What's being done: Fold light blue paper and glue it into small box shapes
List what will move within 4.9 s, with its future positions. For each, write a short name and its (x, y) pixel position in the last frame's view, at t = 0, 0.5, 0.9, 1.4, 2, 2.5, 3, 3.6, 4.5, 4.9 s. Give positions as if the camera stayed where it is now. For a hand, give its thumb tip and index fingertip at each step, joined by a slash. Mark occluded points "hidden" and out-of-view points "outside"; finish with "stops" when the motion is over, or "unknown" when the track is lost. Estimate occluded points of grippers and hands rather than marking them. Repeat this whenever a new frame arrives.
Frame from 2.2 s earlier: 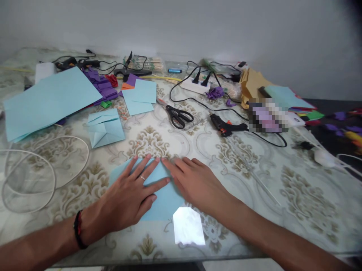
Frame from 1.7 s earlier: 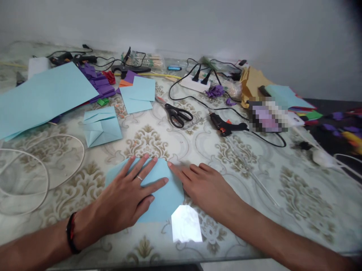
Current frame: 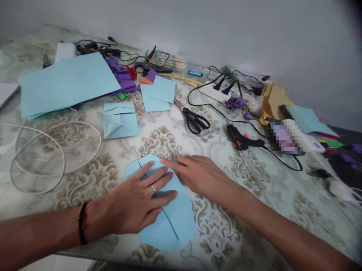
light blue folded paper: (159, 200) (160, 199) (151, 178) stops
left hand: (162, 212)/(177, 196) (159, 206)/(177, 193) (149, 186)/(171, 179) (157, 189)/(173, 169) (156, 186)/(173, 165) (156, 185)/(172, 171) (156, 182)/(175, 174) (157, 182)/(175, 178) (159, 185)/(172, 168) (156, 179)/(166, 176)
right hand: (181, 169)/(162, 161) (173, 162)/(154, 153) (184, 188)/(170, 180) (184, 188)/(174, 173) (195, 174)/(186, 170) (180, 189)/(172, 190) (177, 182)/(178, 185) (170, 176)/(181, 180) (172, 195)/(160, 187) (171, 199)/(159, 188)

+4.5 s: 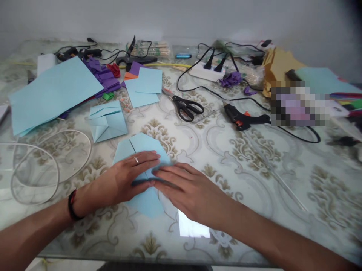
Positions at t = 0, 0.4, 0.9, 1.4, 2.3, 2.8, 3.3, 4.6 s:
light blue folded paper: (143, 173) (143, 174) (144, 173) (143, 173) (143, 174) (146, 174) (155, 197) (163, 187)
left hand: (153, 182)/(164, 162) (148, 176)/(159, 172) (152, 181)/(162, 173) (153, 183)/(164, 177) (153, 183)/(165, 179) (151, 185)/(168, 178) (160, 221)/(180, 223) (160, 228)/(175, 218)
right hand: (166, 190)/(153, 184) (168, 194)/(155, 185) (182, 175)/(168, 171) (168, 194)/(160, 189) (182, 183)/(173, 181) (186, 171)/(175, 171) (175, 170)/(166, 154) (179, 169)/(178, 159)

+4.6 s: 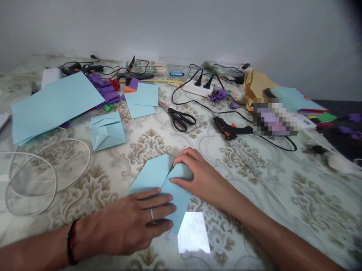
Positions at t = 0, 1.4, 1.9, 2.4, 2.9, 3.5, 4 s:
light blue folded paper: (160, 194) (156, 172) stops
left hand: (157, 235)/(172, 225) (151, 193)/(158, 187) (151, 192)/(158, 188) (150, 191)/(159, 186) (151, 190)/(162, 180) (159, 184)/(161, 185) (157, 185)/(172, 174)
right hand: (175, 176)/(174, 166) (176, 177)/(166, 173) (172, 183)/(166, 179) (172, 184)/(163, 179) (173, 188)/(162, 178) (181, 189)/(170, 179) (188, 185)/(180, 178)

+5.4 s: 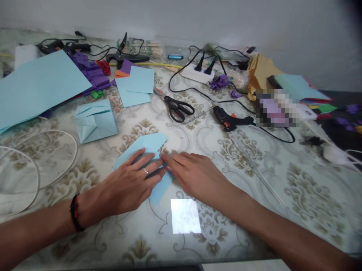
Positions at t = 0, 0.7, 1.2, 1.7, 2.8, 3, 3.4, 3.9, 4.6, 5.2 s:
light blue folded paper: (147, 167) (147, 178) (146, 162) (150, 159) (151, 158) (148, 155) stops
left hand: (153, 184)/(164, 172) (142, 193)/(168, 191) (150, 179)/(154, 175) (150, 184)/(163, 163) (142, 176)/(163, 162) (145, 176)/(161, 159) (149, 177)/(161, 156) (149, 176)/(163, 161) (149, 176)/(167, 169) (149, 176)/(163, 161)
right hand: (171, 167)/(162, 156) (173, 160)/(166, 145) (169, 167)/(162, 158) (177, 167)/(165, 151) (174, 165)/(165, 168) (171, 169)/(166, 171) (164, 163)/(162, 159) (165, 162)/(164, 156) (175, 162)/(170, 165) (174, 177)/(158, 173)

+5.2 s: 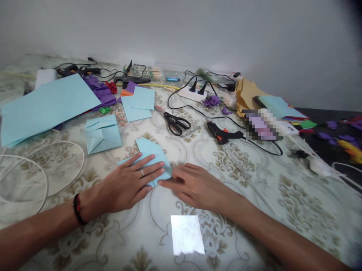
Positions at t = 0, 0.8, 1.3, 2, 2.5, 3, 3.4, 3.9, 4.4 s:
light blue folded paper: (148, 166) (149, 164) (148, 165) (157, 184) (156, 186) (156, 188) (156, 185) stops
left hand: (150, 186)/(164, 172) (150, 186)/(167, 177) (150, 188)/(166, 177) (136, 193)/(164, 194) (144, 204)/(159, 193) (145, 211)/(159, 195) (145, 211)/(159, 192) (145, 202)/(159, 189) (145, 201)/(161, 188)
right hand: (174, 187)/(159, 183) (184, 179)/(172, 179) (188, 174)/(173, 174) (168, 174)/(167, 158) (169, 175)/(162, 162) (169, 176)/(164, 156) (168, 171)/(173, 168) (175, 174)/(168, 178) (172, 180)/(167, 177)

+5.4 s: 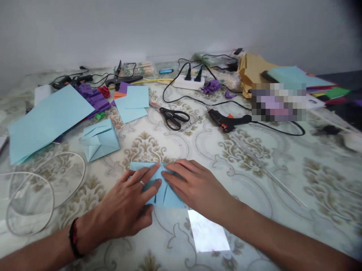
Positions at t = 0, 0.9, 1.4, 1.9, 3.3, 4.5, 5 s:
light blue folded paper: (157, 184) (157, 183) (154, 205) (153, 229) (148, 242) (158, 188) (155, 243)
left hand: (147, 204)/(161, 184) (157, 203)/(165, 181) (149, 188)/(156, 181) (149, 202)/(149, 209) (150, 207)/(150, 215) (137, 184)/(134, 185) (153, 203)/(148, 210)
right hand: (170, 182)/(163, 177) (175, 173)/(170, 162) (169, 187)/(173, 184) (159, 195)/(164, 199) (157, 212)/(160, 217) (171, 170)/(180, 179) (150, 208)/(160, 206)

